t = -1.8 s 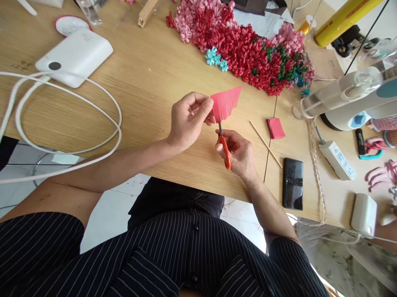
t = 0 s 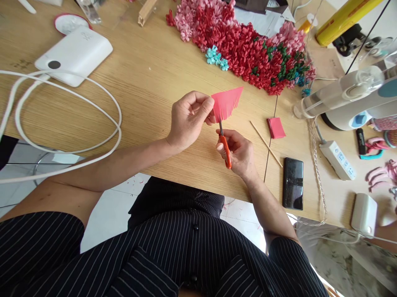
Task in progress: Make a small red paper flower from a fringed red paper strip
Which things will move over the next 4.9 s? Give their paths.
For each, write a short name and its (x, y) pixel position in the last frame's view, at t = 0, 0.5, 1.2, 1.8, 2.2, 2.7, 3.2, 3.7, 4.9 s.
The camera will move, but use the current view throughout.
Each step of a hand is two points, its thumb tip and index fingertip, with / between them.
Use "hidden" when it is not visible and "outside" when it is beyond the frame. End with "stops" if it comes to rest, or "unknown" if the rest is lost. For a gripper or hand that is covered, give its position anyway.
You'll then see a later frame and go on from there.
fringed red paper strip: (226, 102) (228, 103) (228, 104) (231, 107) (230, 107) (229, 107) (232, 107) (231, 105) (232, 112)
left hand: (216, 95)/(211, 108) (215, 96)/(210, 107) (218, 98)/(211, 108) (222, 102)/(214, 112) (221, 101)/(212, 113) (223, 102)/(213, 114) (224, 101)/(214, 114) (221, 100)/(213, 112) (223, 103)/(212, 116)

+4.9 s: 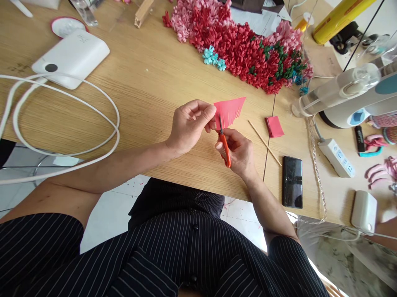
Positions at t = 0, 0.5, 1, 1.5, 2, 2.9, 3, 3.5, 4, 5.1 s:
fringed red paper strip: (229, 111) (229, 113) (231, 113) (232, 113) (233, 113) (231, 114) (231, 114) (224, 109) (216, 98) (216, 102)
left hand: (219, 103)/(209, 116) (220, 104)/(212, 119) (222, 104)/(212, 120) (225, 107)/(214, 121) (225, 107)/(213, 121) (227, 107)/(213, 121) (226, 108)/(214, 121) (219, 98)/(209, 111) (212, 88)/(206, 104) (212, 97)/(206, 106)

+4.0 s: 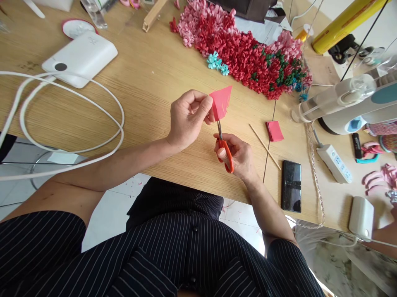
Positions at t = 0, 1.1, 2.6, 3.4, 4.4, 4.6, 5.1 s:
fringed red paper strip: (221, 101) (220, 105) (222, 107) (222, 107) (225, 110) (226, 112) (225, 114)
left hand: (217, 93)/(210, 107) (217, 101)/(210, 109) (217, 102)/(212, 110) (216, 104)/(211, 109) (223, 102)/(212, 117) stops

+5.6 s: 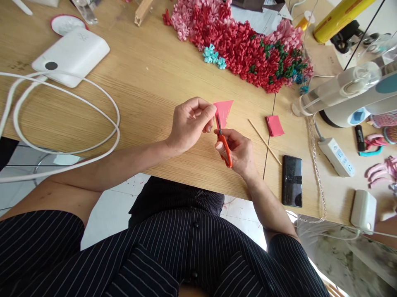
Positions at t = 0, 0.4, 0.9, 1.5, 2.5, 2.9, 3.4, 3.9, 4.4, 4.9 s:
fringed red paper strip: (223, 112) (223, 112) (227, 112) (225, 113) (227, 113) (229, 113) (220, 103) (215, 95) (215, 105) (219, 113)
orange-handled scissors: (224, 143) (224, 142) (223, 142) (223, 142) (224, 142) (225, 142) (220, 142) (230, 131) (275, 143) (320, 174)
left hand: (222, 101)/(210, 116) (221, 100)/(210, 116) (221, 99)/(209, 115) (223, 101)/(211, 115) (224, 104)/(213, 117) (220, 108)/(214, 118) (211, 92)/(206, 102) (200, 83)/(195, 88) (205, 94)/(197, 94) (216, 101)/(216, 103)
right hand: (210, 146)/(213, 134) (210, 146)/(213, 134) (210, 147)/(213, 136) (211, 146)/(214, 135) (211, 146)/(215, 135) (210, 144)/(216, 138) (207, 149)/(212, 135) (221, 129)/(228, 117) (266, 135)/(271, 124) (314, 172)/(314, 165)

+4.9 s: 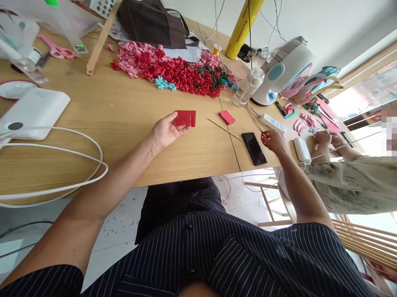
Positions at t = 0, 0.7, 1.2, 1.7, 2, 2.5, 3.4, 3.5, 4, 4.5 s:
fringed red paper strip: (185, 119) (189, 124) (187, 123) (188, 123) (187, 121) (189, 122) (190, 131) (189, 130) (183, 121) (184, 122)
orange-handled scissors: (264, 135) (258, 133) (234, 146) (237, 143) stops
thin wooden stick: (225, 130) (225, 130) (225, 130) (225, 129) (215, 113) (201, 107) (197, 112) (197, 109) (197, 120) (195, 123)
left hand: (178, 111)/(180, 113) (183, 115)/(180, 115) (178, 114)/(179, 114) (180, 114)/(181, 115) (178, 113)/(179, 113) (181, 114)/(185, 115) (186, 120)/(192, 124) (185, 121)/(191, 122) (175, 111)/(185, 113) (177, 114)/(185, 114)
right hand: (264, 138)/(263, 134) (256, 135)/(256, 130) (233, 146)/(233, 144) (229, 133)/(228, 130) (219, 119)/(218, 119) (194, 118)/(200, 126) (192, 124)/(199, 131) (195, 121)/(196, 125) (201, 122)/(198, 123) (200, 124)/(196, 127)

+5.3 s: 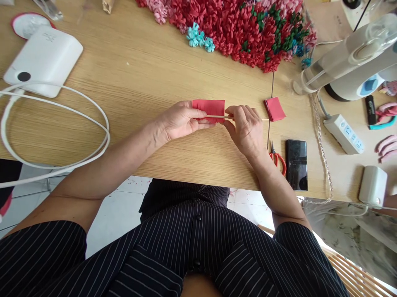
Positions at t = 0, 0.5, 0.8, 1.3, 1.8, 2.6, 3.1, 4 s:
thin wooden stick: (233, 118) (230, 120) (229, 121) (230, 121) (228, 124) (228, 123) (227, 120) (220, 123)
left hand: (207, 114)/(217, 105) (210, 119)/(218, 108) (210, 119)/(216, 112) (210, 119)/(219, 111) (212, 123)/(219, 115) (211, 122)/(220, 114) (213, 118)/(221, 111) (210, 105)/(215, 106)
right hand: (221, 119)/(222, 112) (223, 119)/(225, 116) (220, 121)/(227, 121) (213, 122)/(219, 114) (215, 123)/(221, 117) (213, 120)/(213, 118) (208, 123)/(210, 118) (207, 123)/(206, 123)

